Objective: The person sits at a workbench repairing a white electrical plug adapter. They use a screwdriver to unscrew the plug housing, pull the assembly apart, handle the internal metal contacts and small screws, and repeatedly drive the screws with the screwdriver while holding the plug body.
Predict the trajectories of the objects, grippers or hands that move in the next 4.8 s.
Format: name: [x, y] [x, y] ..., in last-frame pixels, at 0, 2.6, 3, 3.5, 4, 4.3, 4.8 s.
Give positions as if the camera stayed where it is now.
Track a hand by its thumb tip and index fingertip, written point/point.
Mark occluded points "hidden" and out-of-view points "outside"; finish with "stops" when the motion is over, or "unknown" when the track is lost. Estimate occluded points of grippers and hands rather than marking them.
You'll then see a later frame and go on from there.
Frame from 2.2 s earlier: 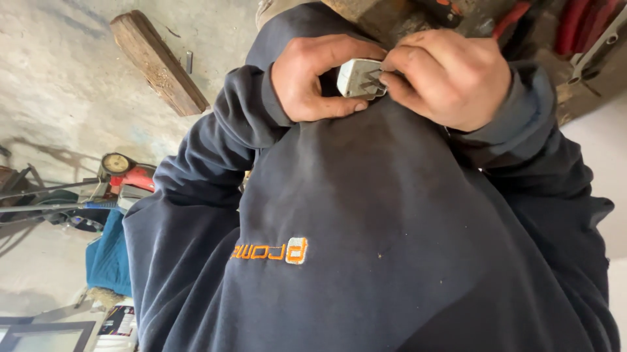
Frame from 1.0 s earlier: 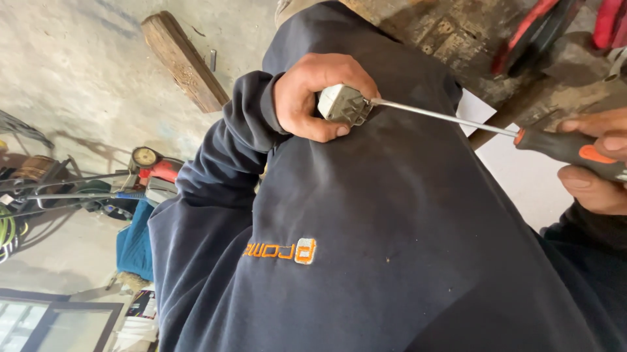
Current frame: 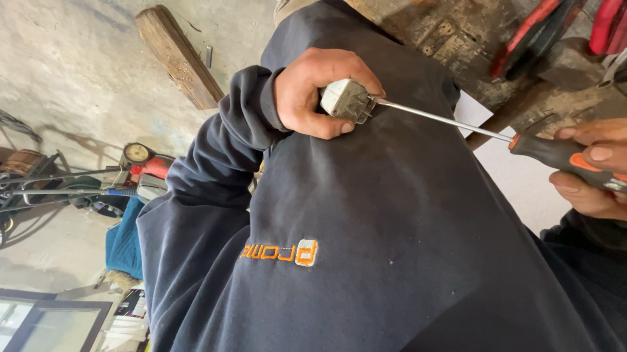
white plug adapter: [347, 101] [361, 110] [359, 110] [361, 110] stops
black and orange screwdriver: [515, 144] [522, 155] [516, 159] [503, 159] [501, 167] [510, 153] [504, 165]
left hand: [350, 127]/[375, 94] [364, 130]/[386, 105] [361, 131]/[383, 109] [361, 134]/[384, 110] [361, 134]/[383, 110] [366, 134]/[388, 110] [367, 137]/[388, 113]
right hand: [554, 173]/[581, 157] [566, 150]/[526, 182] [547, 174]/[509, 173] [538, 175]/[500, 161] [527, 194]/[491, 166] [506, 175]/[512, 149] [512, 180]/[491, 156]

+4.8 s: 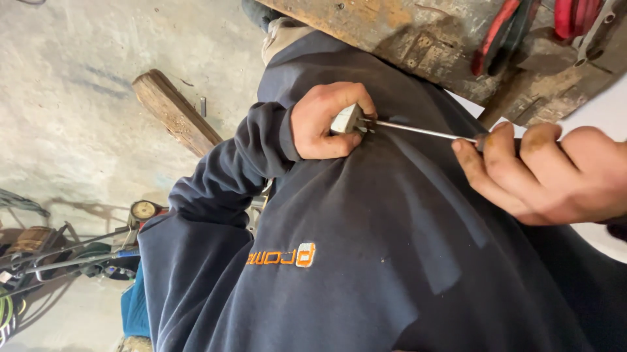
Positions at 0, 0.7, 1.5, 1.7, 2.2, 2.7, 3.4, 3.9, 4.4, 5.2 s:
white plug adapter: [349, 120] [351, 119] [349, 122] [346, 122] [337, 91] [372, 108] [353, 95] [359, 89] [350, 76] [350, 71]
black and orange screwdriver: [478, 142] [480, 141] [448, 133] [468, 136] [535, 55] [482, 96] [419, 146] [452, 62] outside [381, 88]
left hand: [355, 141]/[369, 116] [357, 138]/[369, 115] [354, 138]/[366, 117] [352, 139]/[365, 119] [338, 105]/[346, 77] [373, 123]/[383, 97] [352, 118]/[367, 84] [365, 110]/[359, 66] [350, 89]/[360, 46] [369, 99]/[363, 47]
right hand: [489, 154]/[465, 136] [501, 153]/[467, 132] [467, 157]/[453, 137] [475, 140]/[459, 134] [510, 102]/[511, 74] outside/[489, 257] [408, 207]/[407, 163] unknown

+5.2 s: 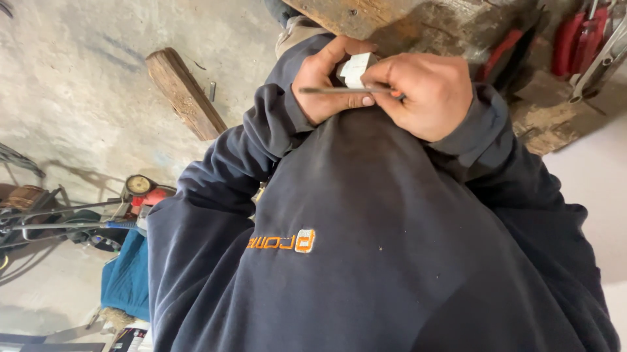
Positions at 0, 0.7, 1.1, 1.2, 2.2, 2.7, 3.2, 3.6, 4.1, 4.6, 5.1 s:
white plug adapter: [357, 71] [356, 77] [357, 77] [357, 77] [346, 91] [346, 90] [347, 94] [347, 96] [347, 96] [352, 99] [354, 99]
black and orange screwdriver: [384, 91] [375, 107] [378, 108] [378, 103] [458, 125] [460, 125] [478, 117] [478, 122] [472, 128] [474, 122] [455, 115]
left hand: [372, 101]/[372, 49] [374, 107]/[367, 59] [374, 109]/[369, 55] [375, 106]/[372, 52] [356, 103]/[373, 92] [357, 101]/[373, 92] [364, 100]/[376, 89] [362, 105]/[377, 91] [360, 106]/[373, 94] [362, 110]/[375, 99] [364, 108]/[376, 98]
right hand: [372, 85]/[375, 76] [368, 88]/[372, 72] [373, 85]/[377, 78] [371, 83]/[378, 76] [468, 138]/[465, 123] [470, 140]/[469, 120] [510, 134]/[535, 114] [508, 141]/[524, 126] [496, 150]/[495, 123] [489, 134]/[491, 104] [473, 128]/[469, 106]

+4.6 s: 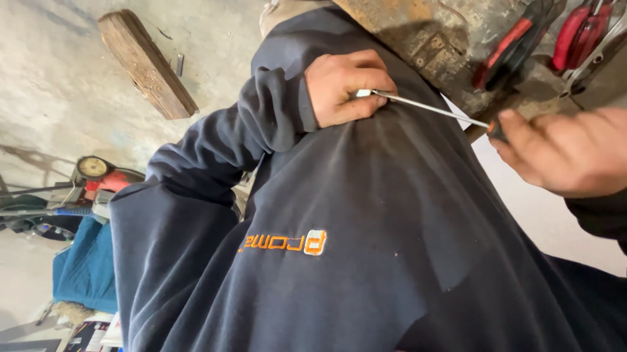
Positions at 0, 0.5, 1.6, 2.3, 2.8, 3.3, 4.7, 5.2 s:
white plug adapter: [365, 94] [368, 94] [369, 96] [370, 95] [371, 101] [372, 102] [368, 106] [363, 80]
black and orange screwdriver: [488, 127] [476, 121] [476, 131] [462, 135] [482, 139] [482, 144] [440, 142] [523, 20]
left hand: [376, 107]/[391, 97] [379, 105]/[393, 96] [381, 106]/[393, 98] [381, 107]/[395, 98] [380, 111]/[392, 101] [381, 114]/[392, 103] [377, 113]/[403, 91] [365, 107]/[378, 54]
right hand: [501, 140]/[508, 111] [493, 136]/[494, 114] [491, 152]/[492, 124] [480, 154]/[469, 139] [498, 151]/[466, 135] [478, 154]/[483, 123] [447, 147]/[432, 135] [499, 32]/[509, 28]

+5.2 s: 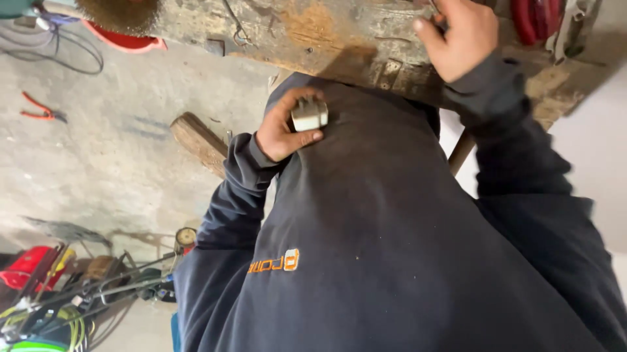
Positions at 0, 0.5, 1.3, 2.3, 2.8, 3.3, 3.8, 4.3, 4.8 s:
white plug adapter: [310, 114] [305, 114] [302, 109] [305, 115] [307, 117] [291, 116] [285, 116] [292, 117] [297, 120]
black and orange screwdriver: [434, 10] [398, 49] [334, 118] [344, 102] [346, 108] [396, 74] [422, 69] [446, 90] [421, 92]
left hand: [320, 135]/[314, 90] [307, 124]/[303, 97] [314, 124]/[303, 90] [311, 125]/[305, 91] [316, 123]/[308, 94] [302, 124]/[290, 97] [301, 125]/[289, 102] [303, 131]/[301, 100] [307, 131]/[308, 102]
right hand: [418, 28]/[427, 21] [397, 2]/[414, 6] [323, 100]/[313, 96] [325, 106]/[325, 95] [327, 104]/[324, 97] [396, 123]/[389, 58] [433, 95]/[434, 71] [487, 88]/[503, 65] [463, 101]/[493, 70]

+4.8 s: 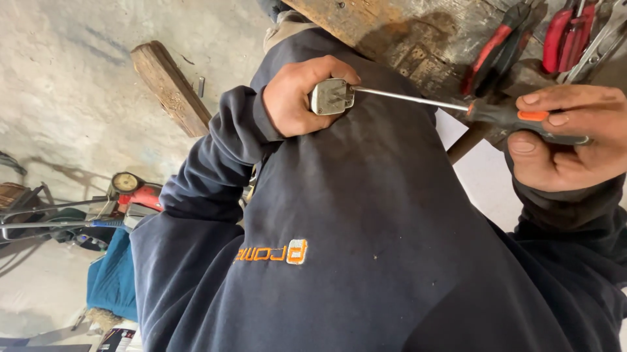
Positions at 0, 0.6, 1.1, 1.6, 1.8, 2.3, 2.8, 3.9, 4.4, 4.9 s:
white plug adapter: [332, 97] [335, 99] [341, 102] [341, 101] [341, 102] [340, 98] [342, 101] [314, 121] [313, 116] [315, 98]
black and orange screwdriver: [470, 110] [462, 115] [458, 126] [460, 130] [463, 127] [462, 126] [462, 131] [416, 129] [412, 132] [416, 127]
left hand: [337, 112]/[353, 82] [336, 113]/[355, 84] [339, 114]/[363, 88] [344, 113]/[363, 86] [342, 114]/[363, 85] [342, 111]/[361, 83] [340, 111]/[363, 84] [316, 126]/[332, 101] [317, 119]/[332, 99] [324, 112]/[331, 82]
right hand: [511, 133]/[556, 113] [502, 147]/[526, 124] [486, 179]/[521, 122] [500, 167]/[529, 141] [492, 179]/[524, 147] [494, 180]/[522, 129] [490, 178]/[506, 152] [438, 152]/[447, 134] [431, 155]/[443, 135] [440, 148]/[452, 131]

